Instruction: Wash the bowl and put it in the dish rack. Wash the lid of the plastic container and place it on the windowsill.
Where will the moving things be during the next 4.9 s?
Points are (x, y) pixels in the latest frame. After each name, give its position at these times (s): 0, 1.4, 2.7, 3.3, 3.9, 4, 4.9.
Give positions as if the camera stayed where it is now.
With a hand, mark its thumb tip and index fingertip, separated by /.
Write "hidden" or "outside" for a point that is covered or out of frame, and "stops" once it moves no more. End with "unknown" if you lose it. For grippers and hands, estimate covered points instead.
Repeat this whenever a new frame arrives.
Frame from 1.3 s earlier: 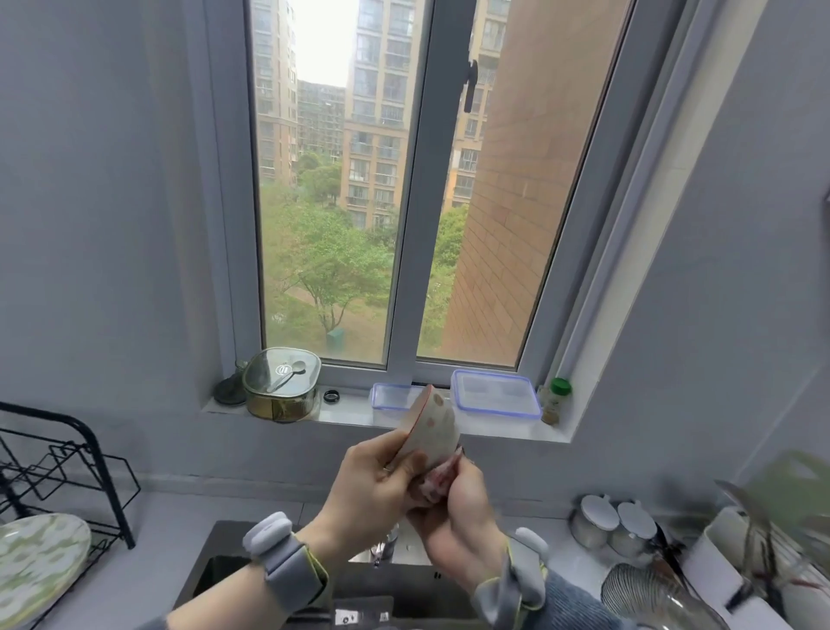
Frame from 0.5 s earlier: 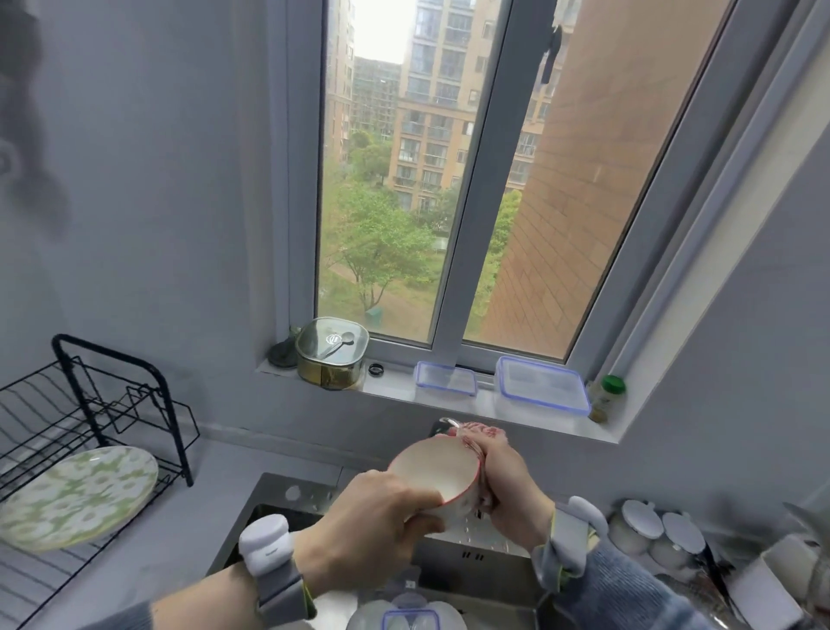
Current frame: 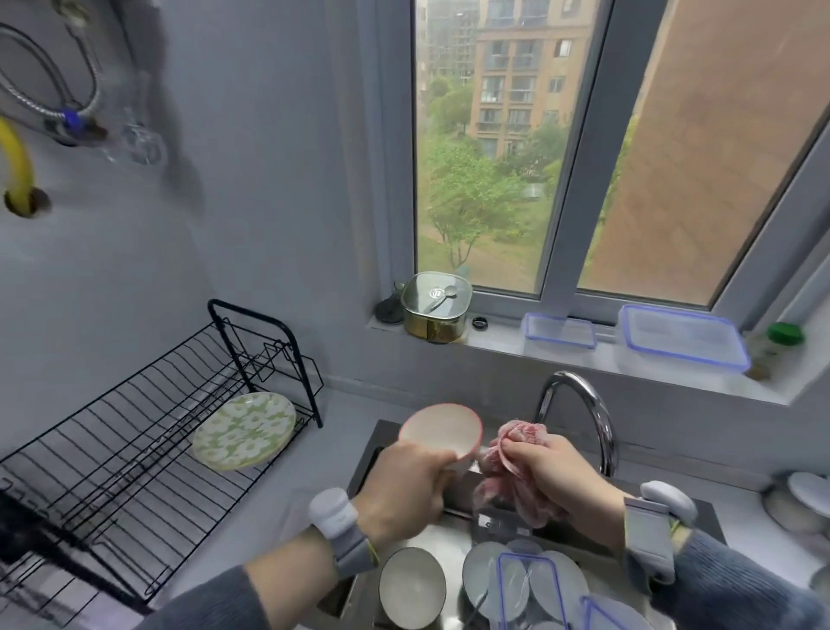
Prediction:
white bowl with red rim: (441, 435) (217, 352) (224, 369) stops
pink dishcloth: (514, 461) (424, 441) (554, 589) outside outside outside (593, 581)
large clear plastic lid with blue seal: (532, 594) (532, 594) (532, 594) (532, 594) (553, 571) (552, 570) (538, 584)
left hand: (442, 473)/(442, 469) (217, 365)/(209, 373) (459, 530)/(456, 513) outside/(484, 615) (528, 627)/outside (520, 622)/outside (488, 568)/(491, 577)
right hand: (498, 451)/(491, 461) (413, 441)/(410, 448) (545, 612)/(558, 615) outside outside outside (583, 591)/(581, 578)

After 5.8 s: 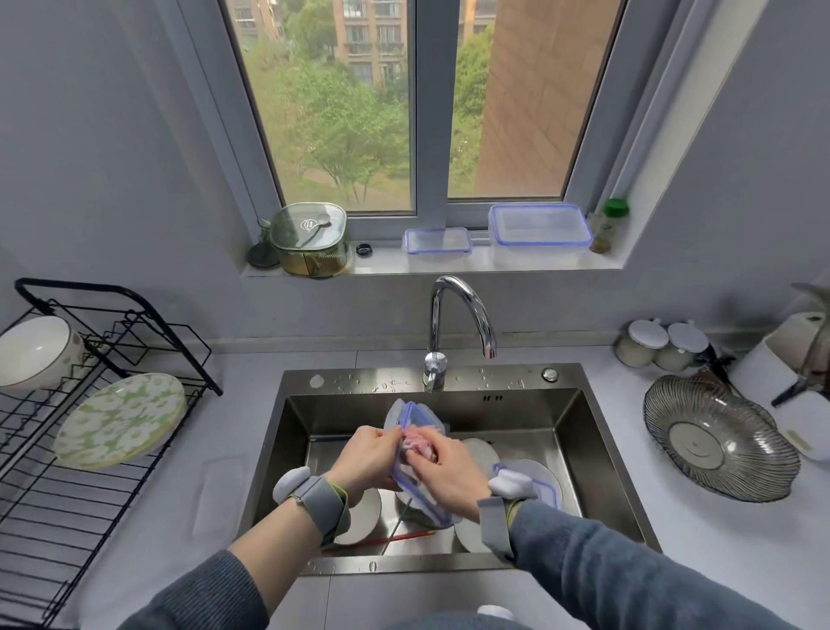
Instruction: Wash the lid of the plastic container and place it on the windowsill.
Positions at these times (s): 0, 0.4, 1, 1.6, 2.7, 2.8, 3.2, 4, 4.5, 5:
pink dishcloth: (418, 444) (437, 427) (445, 438) (466, 425) (404, 444) (417, 426) (408, 437) (460, 402) (411, 429) (398, 430)
large clear plastic lid with blue seal: (420, 465) (418, 464) (404, 459) (425, 468) (428, 449) (414, 448) (409, 448) (415, 482) (399, 453) (391, 442)
left hand: (399, 429)/(409, 457) (389, 424)/(404, 447) (370, 427)/(382, 445) (446, 529)/(442, 464) (386, 421)/(412, 429) (384, 420)/(409, 427) (379, 421)/(404, 425) (448, 513)/(428, 409) (399, 392)/(433, 424) (385, 381)/(429, 412)
right hand: (405, 453)/(402, 435) (427, 447)/(418, 420) (439, 447)/(435, 427) (465, 449)/(459, 432) (402, 460)/(390, 420) (430, 441)/(413, 417) (433, 458)/(410, 422) (453, 425)/(452, 420) (397, 455)/(388, 427) (384, 450)/(383, 440)

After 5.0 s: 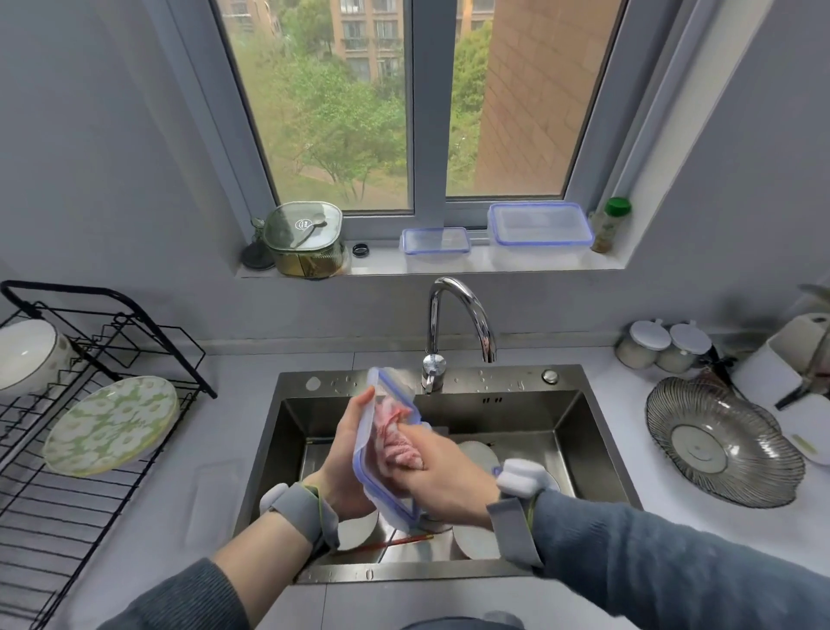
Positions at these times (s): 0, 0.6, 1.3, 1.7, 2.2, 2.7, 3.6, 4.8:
pink dishcloth: (396, 438) (395, 452) (398, 434) (387, 427) (440, 383) (402, 452) (406, 414) (617, 269)
large clear plastic lid with blue seal: (388, 449) (384, 443) (388, 426) (388, 435) (408, 443) (402, 433) (403, 403) (550, 195)
left hand: (382, 387)/(427, 419) (382, 383)/(424, 415) (389, 373)/(434, 405) (378, 376)/(427, 408) (407, 380)/(453, 411) (405, 377)/(450, 405) (407, 350)/(440, 378) (565, 227)/(565, 147)
right hand: (380, 459)/(379, 448) (403, 475)/(396, 454) (391, 439)/(386, 441) (371, 449)/(364, 448) (445, 405)/(446, 412) (401, 459)/(401, 471) (401, 423)/(394, 426) (621, 268)/(604, 275)

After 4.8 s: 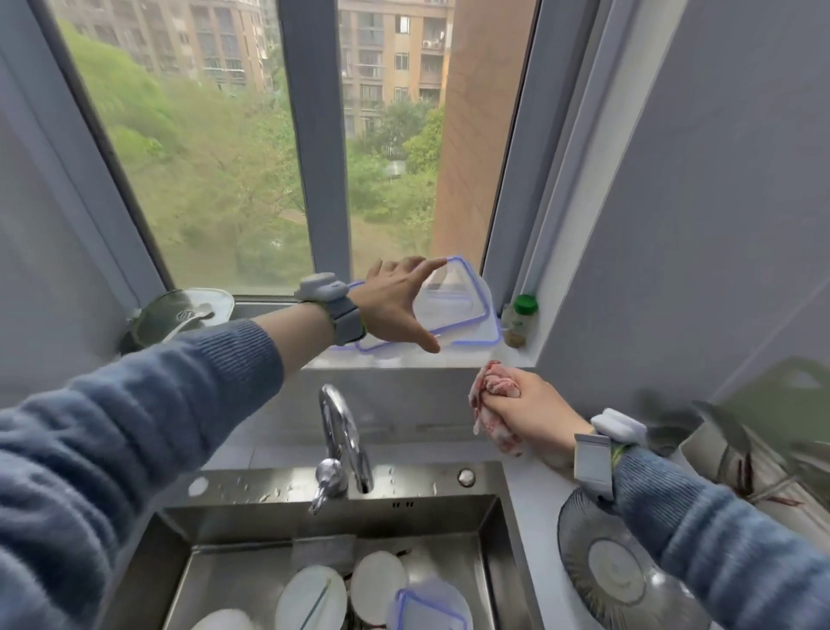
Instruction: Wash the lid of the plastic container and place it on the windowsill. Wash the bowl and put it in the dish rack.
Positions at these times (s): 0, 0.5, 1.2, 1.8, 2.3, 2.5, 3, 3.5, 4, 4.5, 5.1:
pink dishcloth: (493, 396) (512, 372) (499, 432) outside outside outside outside outside outside (350, 594) (279, 564)
large clear plastic lid with blue seal: (434, 305) (461, 309) (454, 311) stops
white bowl with floral pattern: (224, 621) (224, 621) (224, 621) (224, 621) (224, 621) (224, 621) outside (233, 621) (253, 590) (262, 563) (272, 602)
left hand: (443, 346)/(449, 259) (464, 343)/(480, 297) (463, 413)/(479, 377) outside outside outside outside outside (232, 576)/(221, 591) (261, 564)/(248, 523) (263, 564)/(260, 566)
right hand: (494, 397)/(482, 399) (515, 377)/(501, 383) (496, 443)/(494, 449) outside outside outside outside outside outside (344, 605)/(341, 596) (265, 576)/(263, 597)

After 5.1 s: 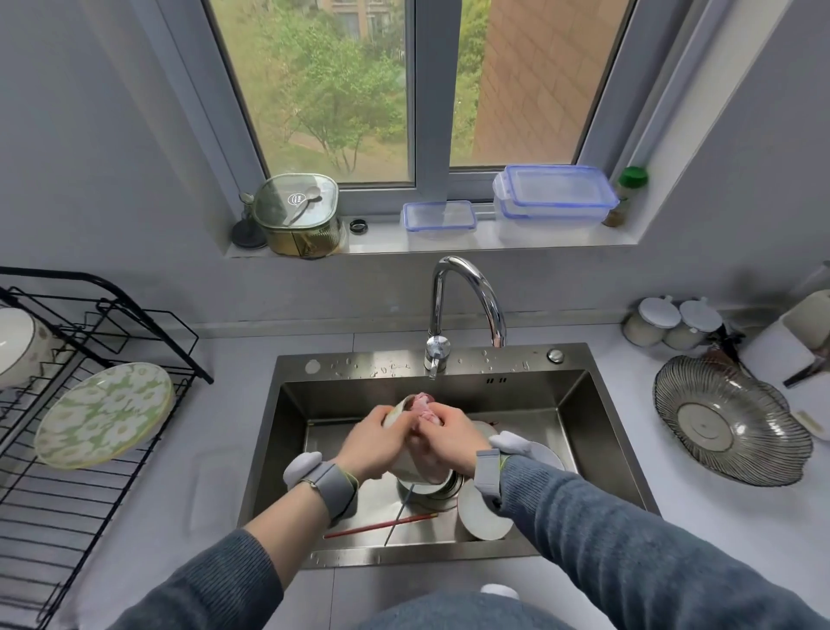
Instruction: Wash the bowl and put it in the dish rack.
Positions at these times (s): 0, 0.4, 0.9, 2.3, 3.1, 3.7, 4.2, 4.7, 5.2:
pink dishcloth: (423, 409) (408, 436) (407, 408) (461, 385) (427, 445) (449, 437) (400, 407) (448, 402) (461, 413)
white bowl with floral pattern: (415, 442) (412, 414) (411, 410) (411, 412) (418, 382) (417, 412) (415, 449) (413, 431) (414, 409)
left hand: (413, 407)/(404, 413) (393, 387)/(399, 401) (389, 386)/(398, 398) (426, 444)/(414, 448) (411, 395)/(418, 388) (411, 414)/(419, 410) (417, 440)/(409, 460) (411, 427)/(417, 431) (403, 400)/(418, 394)
right hand: (412, 418)/(415, 433) (409, 440)/(411, 457) (395, 421)/(392, 426) (442, 395)/(445, 395) (426, 423)/(398, 423) (444, 408)/(429, 410) (410, 417)/(394, 402) (441, 385)/(426, 381) (441, 394)/(423, 384)

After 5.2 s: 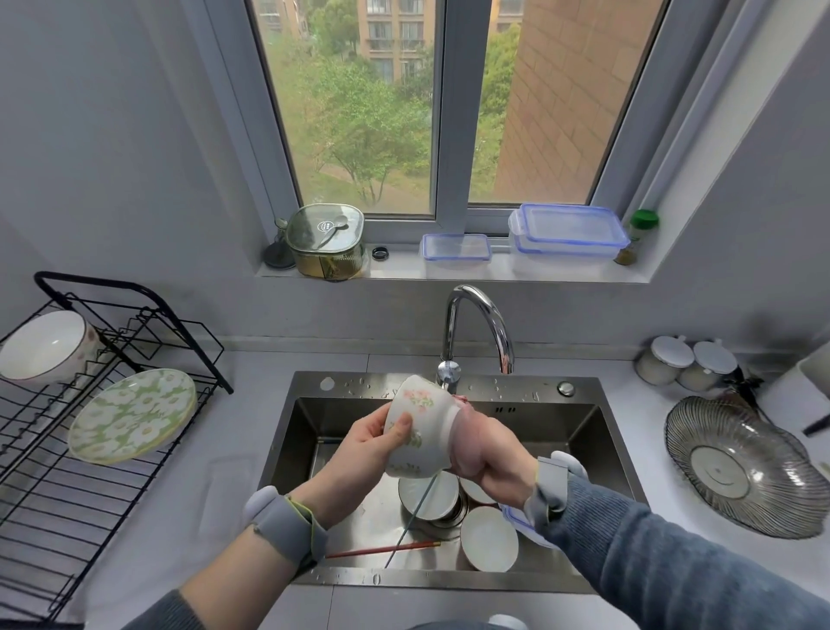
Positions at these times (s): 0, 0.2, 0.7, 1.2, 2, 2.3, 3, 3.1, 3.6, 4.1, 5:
pink dishcloth: (467, 435) (455, 428) (462, 421) (441, 463) (423, 395) (466, 393) (435, 453) (440, 463) (470, 412) (429, 388) (448, 441)
white bowl with floral pattern: (421, 427) (415, 439) (415, 417) (425, 407) (438, 449) (440, 425) (436, 383) (437, 388) (437, 425) (428, 450) (417, 381)
left hand: (411, 416)/(425, 412) (406, 412)/(421, 418) (381, 386)/(403, 388) (410, 390)/(425, 394) (438, 429)/(449, 435) (443, 425)/(449, 424) (432, 387)/(440, 387) (435, 391)/(439, 392) (437, 418)/(440, 421) (433, 445)/(417, 456) (402, 375)/(415, 375)
right hand: (448, 415)/(432, 405) (446, 411)/(444, 397) (448, 408)/(445, 397) (438, 453)/(429, 441) (443, 411)/(413, 381) (448, 383)/(441, 386) (434, 446)/(407, 446) (438, 450)/(415, 453) (469, 408)/(452, 389) (433, 379)/(414, 373) (449, 419)/(428, 427)

